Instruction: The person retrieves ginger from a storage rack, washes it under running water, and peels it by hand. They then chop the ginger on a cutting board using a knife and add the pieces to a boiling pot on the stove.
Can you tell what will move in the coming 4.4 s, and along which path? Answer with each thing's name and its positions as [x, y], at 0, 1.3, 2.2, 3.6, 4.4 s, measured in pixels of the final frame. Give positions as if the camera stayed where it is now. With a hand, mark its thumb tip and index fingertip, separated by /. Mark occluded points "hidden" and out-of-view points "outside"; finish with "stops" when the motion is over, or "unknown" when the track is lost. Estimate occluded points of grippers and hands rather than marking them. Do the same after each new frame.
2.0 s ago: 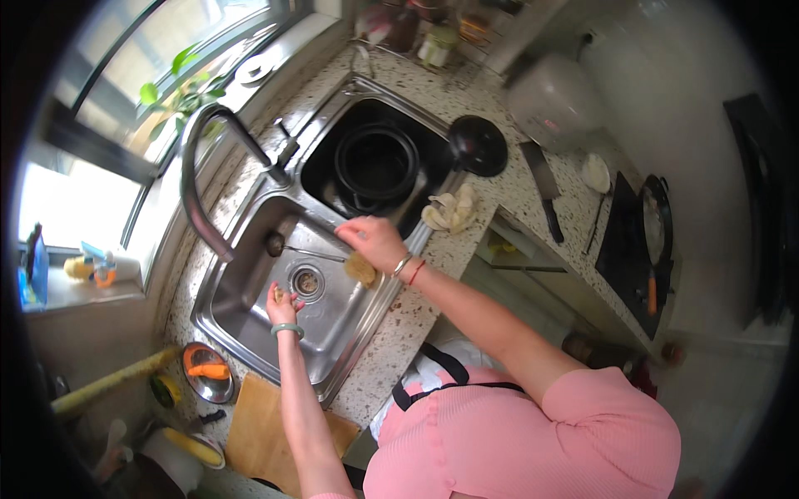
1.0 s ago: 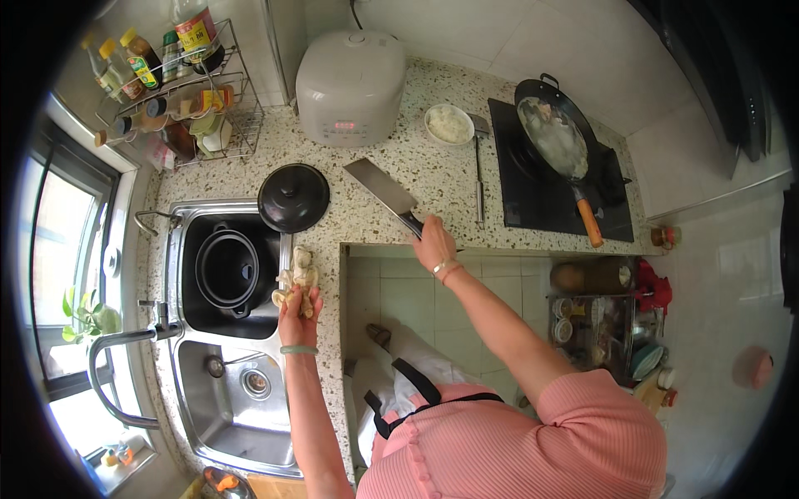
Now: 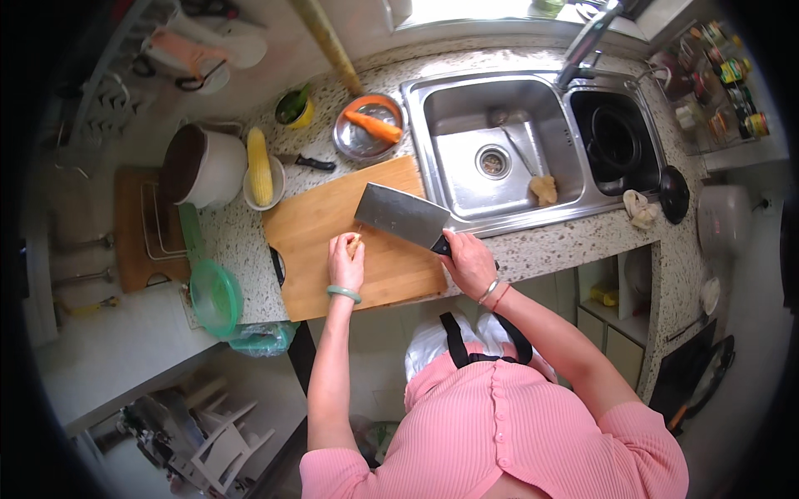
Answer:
cleaver with black handle: [409, 218] [380, 204] [421, 207] [382, 222] [386, 222]
small ginger chunks: [353, 245] [332, 247] [333, 237] stops
ginger piece cut into slices: hidden [360, 258] [385, 236] [389, 232] [390, 229]
left hand: [363, 245]/[356, 238] [344, 260]/[336, 247] [378, 245]/[382, 232] [390, 232]/[383, 236] [389, 232]/[383, 235]
right hand: [446, 257]/[449, 232] [416, 243]/[416, 219] [446, 244]/[442, 239] [416, 245]/[422, 244] [420, 248]/[431, 252]

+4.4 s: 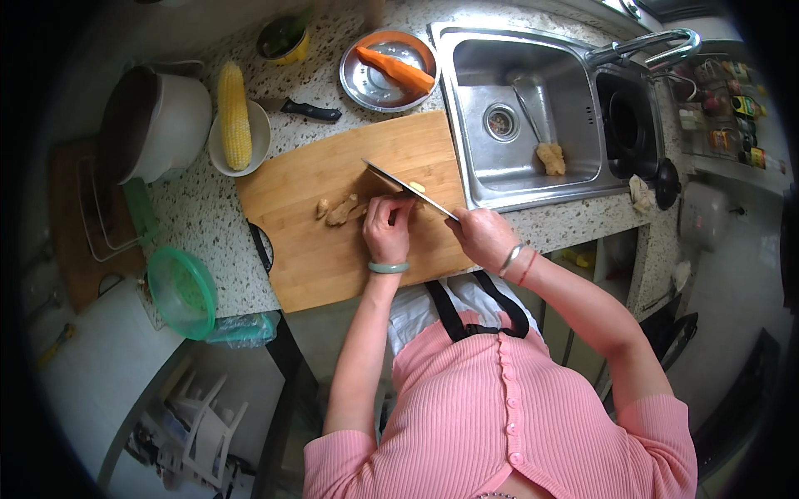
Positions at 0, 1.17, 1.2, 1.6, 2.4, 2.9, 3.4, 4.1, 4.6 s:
cleaver with black handle: [411, 190] [396, 181] [395, 180] [411, 192] [391, 173] [397, 182] [383, 172] [390, 181] [389, 175]
right hand: [453, 223]/[463, 228] [436, 215]/[445, 216] [435, 214]/[444, 215] [450, 224]/[464, 230] [431, 207]/[443, 211] [438, 217]/[448, 222] [423, 203]/[434, 204] [430, 213]/[444, 216] [426, 202]/[434, 198]

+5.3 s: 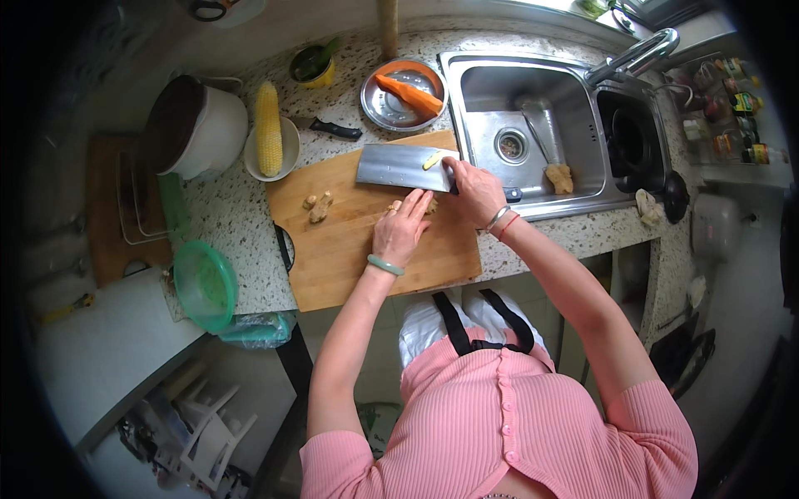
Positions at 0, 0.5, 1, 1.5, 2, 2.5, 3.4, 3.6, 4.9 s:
ginger piece cut into slices: [424, 206] [408, 215] [402, 224] [501, 176] [608, 136] [616, 146] stops
slotted metal spatula: hidden hidden hidden [676, 318] [676, 318] [676, 318] [676, 318] [676, 318] [707, 348]
left hand: [426, 220]/[430, 194] [414, 220]/[411, 208] [407, 222]/[409, 211] [522, 169]/[521, 165] [629, 142]/[627, 130] [628, 123]/[616, 125] [663, 265]/[660, 263] [656, 306]/[653, 303] [675, 380]/[684, 371]
right hand: [453, 189]/[450, 162] [442, 196]/[444, 169] [428, 166]/[426, 160] [538, 168]/[532, 168] [652, 157]/[641, 151] [652, 179]/[649, 178] [679, 320]/[675, 317] [674, 336]/[670, 333] [692, 370]/[682, 371]

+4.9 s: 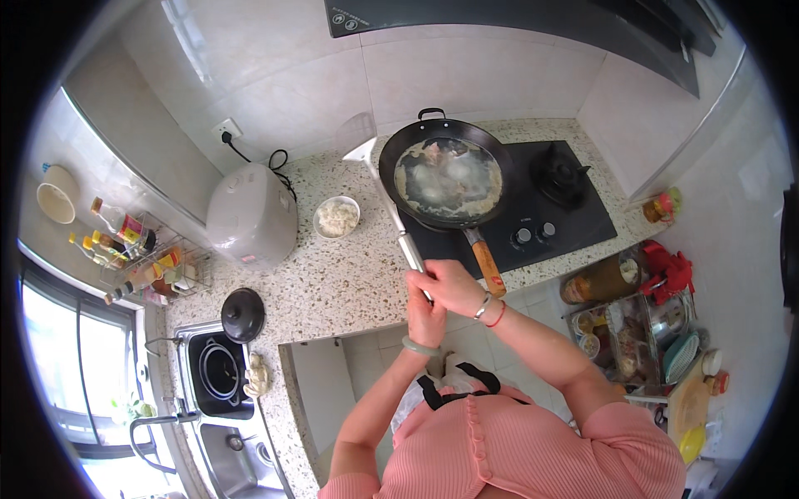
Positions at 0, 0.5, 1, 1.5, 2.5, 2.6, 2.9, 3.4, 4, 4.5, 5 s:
slotted metal spatula: [388, 206] [458, 179] [367, 232] [392, 227] [379, 248] stops
small steel ladle: [248, 439] [248, 439] [248, 439] [248, 439] [246, 451] [237, 452] [229, 437] [371, 273] [510, 150] [507, 152] [515, 169]
left hand: [442, 286]/[427, 270] [507, 278]/[507, 275] [338, 344]/[337, 339] [256, 441]/[258, 437] [244, 447]/[250, 451] [241, 453]/[246, 454] [241, 434]/[247, 432] [400, 295]/[411, 284] [474, 256]/[463, 260] [479, 255]/[469, 263] [481, 259]/[474, 263]
right hand: [410, 276]/[423, 284] [504, 245]/[500, 242] [391, 263]/[387, 275] [401, 251]/[409, 267] [267, 408]/[274, 412] [264, 420]/[270, 422] [264, 439]/[245, 417] [430, 280]/[414, 277] [532, 163]/[529, 156] [528, 164]/[525, 158] [538, 176]/[535, 172]

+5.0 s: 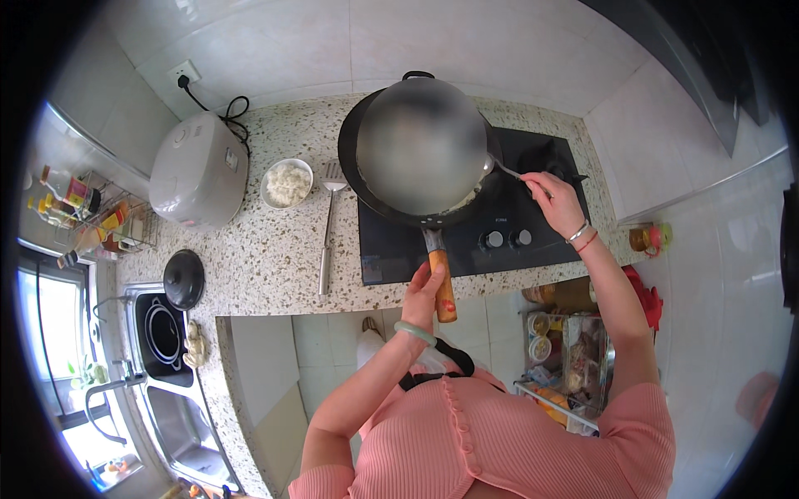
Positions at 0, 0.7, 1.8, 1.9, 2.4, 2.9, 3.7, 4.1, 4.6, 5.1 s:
small steel ladle: [504, 170] [477, 202] [412, 180] [404, 177] [395, 147] [393, 129] [404, 117] [415, 108] [376, 134] [174, 372]
left hand: [439, 266]/[432, 263] [442, 271]/[436, 267] [447, 269]/[439, 262] [445, 268]/[437, 261] [444, 267]/[439, 262] [442, 262]/[435, 256] [429, 259]/[420, 253] [410, 261]/[410, 256] [329, 271]/[339, 256] [218, 387]/[225, 370]
right hand: [530, 184]/[528, 179] [503, 212]/[501, 211] [432, 159]/[433, 177] [426, 153]/[427, 170] [419, 118]/[415, 134] [424, 95]/[418, 109] [440, 85]/[433, 95] [451, 84]/[443, 94] [417, 85]/[410, 102] [155, 326]/[168, 335]

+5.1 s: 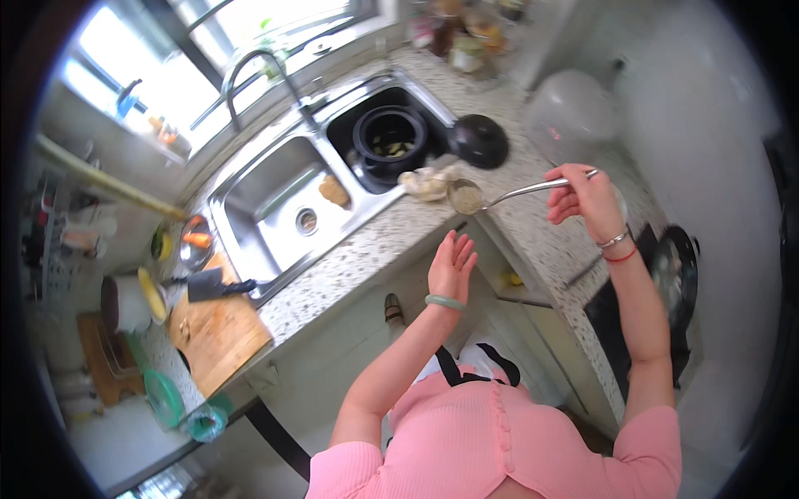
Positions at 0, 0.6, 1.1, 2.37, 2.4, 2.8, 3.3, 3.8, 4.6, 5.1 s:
small steel ladle: [506, 196] [301, 204] [296, 202] hidden hidden hidden hidden [694, 279] [691, 264] [685, 261]
left hand: [446, 238]/[453, 233] [295, 253]/[308, 248] [289, 246]/[303, 244] [630, 332]/[622, 328] stops
right hand: [565, 167]/[548, 180] [307, 207]/[306, 205] [306, 213]/[307, 212] [691, 289]/[693, 284] [688, 289]/[690, 284] [676, 313]/[677, 308] [712, 298]/[706, 298] [702, 280]/[698, 284] [702, 266]/[694, 269] [700, 268]/[690, 268]

